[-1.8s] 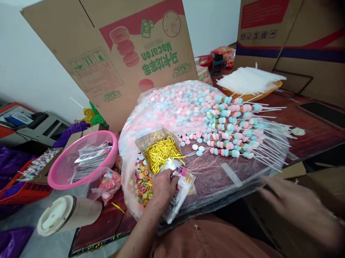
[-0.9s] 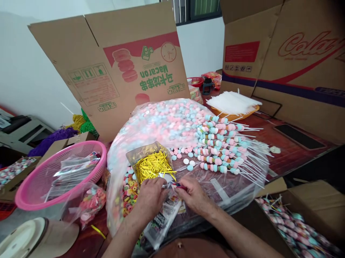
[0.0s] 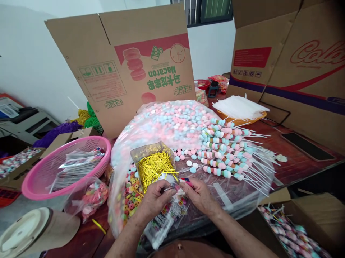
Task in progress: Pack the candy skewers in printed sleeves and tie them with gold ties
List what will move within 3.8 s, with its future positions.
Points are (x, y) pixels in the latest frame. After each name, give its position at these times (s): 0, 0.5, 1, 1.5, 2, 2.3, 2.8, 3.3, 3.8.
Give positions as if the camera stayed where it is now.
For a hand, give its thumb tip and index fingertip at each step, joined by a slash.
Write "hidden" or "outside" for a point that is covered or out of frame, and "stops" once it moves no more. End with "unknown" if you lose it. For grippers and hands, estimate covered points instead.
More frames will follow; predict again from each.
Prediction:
clear printed sleeve: (168, 199) (176, 195) (166, 190) (165, 189) (163, 192) (168, 188) (163, 180) (163, 179) (157, 182)
pastel candy skewer: (218, 164) (218, 164) (215, 165) (207, 167) (201, 188) (195, 191) (179, 185) (168, 184) (163, 187)
left hand: (176, 191)/(171, 197) (179, 195)/(178, 199) (159, 192)/(166, 192) (156, 196)/(163, 190) (159, 187)/(163, 188) (166, 186)/(160, 193) (145, 159)/(148, 153) (162, 166)/(168, 168) (143, 158)/(151, 165)
right hand: (182, 183)/(186, 196) (184, 180)/(192, 195) (224, 158)/(220, 159) (233, 171)/(223, 167) (233, 191)/(219, 189) (226, 196)/(215, 194) (195, 198)/(193, 206) (177, 196)/(177, 205) (181, 202)/(178, 208)

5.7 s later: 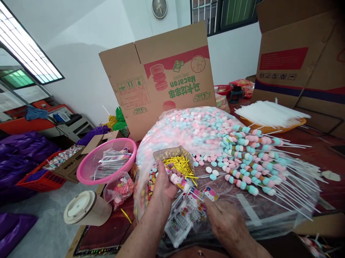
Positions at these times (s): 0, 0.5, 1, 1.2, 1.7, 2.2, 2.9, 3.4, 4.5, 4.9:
clear printed sleeve: (176, 179) (176, 176) (174, 177) (173, 177) (180, 174) (181, 174) (195, 201) (191, 207) (169, 203) (169, 216)
pastel candy skewer: (180, 182) (179, 179) (177, 181) (177, 181) (183, 177) (184, 177) (195, 201) (191, 207) (169, 203) (169, 216)
gold twist tie: hidden hidden hidden hidden hidden hidden hidden hidden (191, 175) (184, 183)
left hand: (162, 159)/(171, 164) (176, 162)/(176, 167) unknown
right hand: (212, 206)/(203, 200) (206, 203)/(199, 203) (206, 206)/(199, 203) (207, 205)/(200, 204) (207, 199)/(202, 204) (207, 196)/(202, 201) (208, 186)/(203, 187) (197, 193)/(198, 202) (190, 180)/(191, 190) (185, 184)/(187, 193)

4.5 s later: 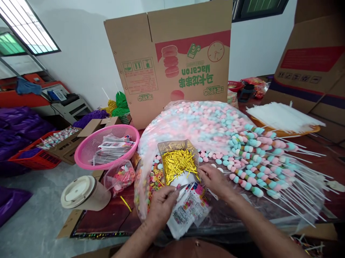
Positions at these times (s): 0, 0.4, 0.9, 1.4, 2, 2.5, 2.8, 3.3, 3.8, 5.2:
clear printed sleeve: (174, 197) (173, 209) (180, 217) (179, 232) (194, 201) (176, 211) (194, 176) (272, 190) hidden hidden
pastel candy skewer: (174, 197) (173, 209) (180, 217) (179, 230) (194, 201) (176, 211) (194, 177) (272, 192) hidden hidden
gold twist tie: (197, 171) (191, 178) (181, 195) (186, 211) hidden hidden hidden hidden hidden hidden
clear printed sleeve: hidden hidden hidden hidden hidden (193, 223) (193, 223) (194, 193) (202, 193) (202, 190)
left hand: (181, 193)/(181, 198) (177, 188)/(178, 191) (184, 199)/(186, 205) (185, 216)/(188, 214) (183, 183)/(185, 180) (154, 175)/(186, 193) (201, 195)/(208, 200) (220, 211)/(216, 214) (214, 187)/(213, 188) (210, 197)/(209, 204)
right hand: (196, 175)/(196, 186) (192, 180)/(193, 188) (182, 197)/(189, 208) (186, 217)/(181, 224) (197, 198)/(194, 202) (196, 199)/(198, 212) (193, 193)/(196, 205) (258, 200)/(252, 190) (305, 230)/(300, 218) (250, 188)/(247, 204)

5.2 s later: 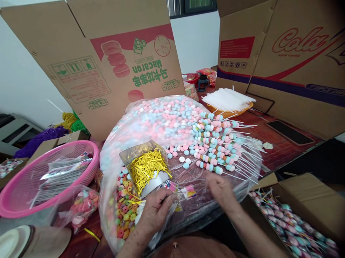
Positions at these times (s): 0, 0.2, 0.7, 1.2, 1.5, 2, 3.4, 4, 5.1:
clear printed sleeve: (164, 193) (164, 192) (164, 191) (153, 178) (150, 182) (144, 180) (147, 182) (144, 175) (149, 182)
pastel candy skewer: (210, 167) (211, 167) (198, 188) (180, 187) (166, 189) (163, 188) (161, 187) (164, 186) (160, 190)
left hand: (174, 197)/(176, 204) (162, 196)/(168, 197) (159, 195)/(165, 193) (143, 176)/(145, 165) (149, 164)/(158, 170) (130, 161)/(134, 167) (135, 163)/(144, 166) (140, 166)/(152, 168) (142, 161)/(147, 164)
right hand: (208, 175)/(209, 190) (227, 174)/(227, 178) (233, 196)/(221, 193) (199, 202)/(194, 206) (179, 201)/(180, 214) (182, 202)/(177, 208) (181, 204)/(174, 202) (178, 199)/(181, 213) (177, 205)/(174, 211)

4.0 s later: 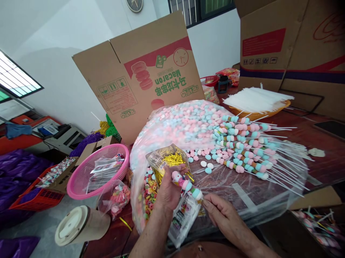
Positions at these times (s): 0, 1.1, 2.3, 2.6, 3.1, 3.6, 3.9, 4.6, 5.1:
clear printed sleeve: (170, 173) (174, 180) (176, 179) (180, 169) (176, 177) (175, 182) (176, 176) (174, 177) (173, 179)
left hand: (166, 165)/(176, 168) (166, 161)/(171, 164) (175, 166)/(183, 177) (175, 165)/(186, 170) (173, 162)/(180, 169) (168, 168)/(183, 171) (181, 170)/(184, 166) (171, 166)/(186, 172) (176, 168)/(187, 173)
right hand: (203, 199)/(205, 213) (202, 205)/(198, 211) (203, 202)/(199, 210) (200, 193)/(203, 208) (206, 200)/(204, 207) (211, 201)/(206, 206) (207, 199)/(209, 211) (206, 201)/(208, 212) (209, 201)/(212, 215)

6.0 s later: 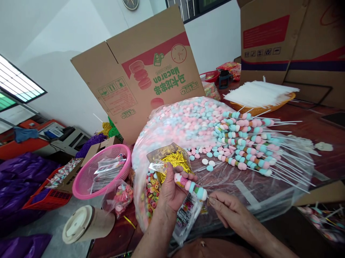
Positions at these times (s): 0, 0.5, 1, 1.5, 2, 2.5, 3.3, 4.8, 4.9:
clear printed sleeve: (170, 174) (175, 176) (174, 184) (175, 178) (176, 177) (176, 182) (180, 181) (182, 181) (185, 183)
pastel candy skewer: (191, 186) (189, 185) (188, 192) (187, 186) (186, 186) (187, 189) (189, 191) (192, 202) (194, 203)
left hand: (170, 163)/(181, 169) (170, 163)/(181, 165) (167, 165)/(178, 169) (163, 163)/(177, 162) (171, 165)/(181, 165) (166, 167)/(173, 169) (178, 167)/(186, 173) (187, 178)/(196, 187) (190, 179)/(199, 188)
right hand: (208, 198)/(211, 213) (203, 199)/(209, 215) (207, 203)/(211, 216) (201, 199)/(208, 216) (200, 197)/(202, 212) (203, 204)/(205, 216) (200, 199)/(202, 216) (195, 197)/(196, 204) (199, 200)/(196, 200)

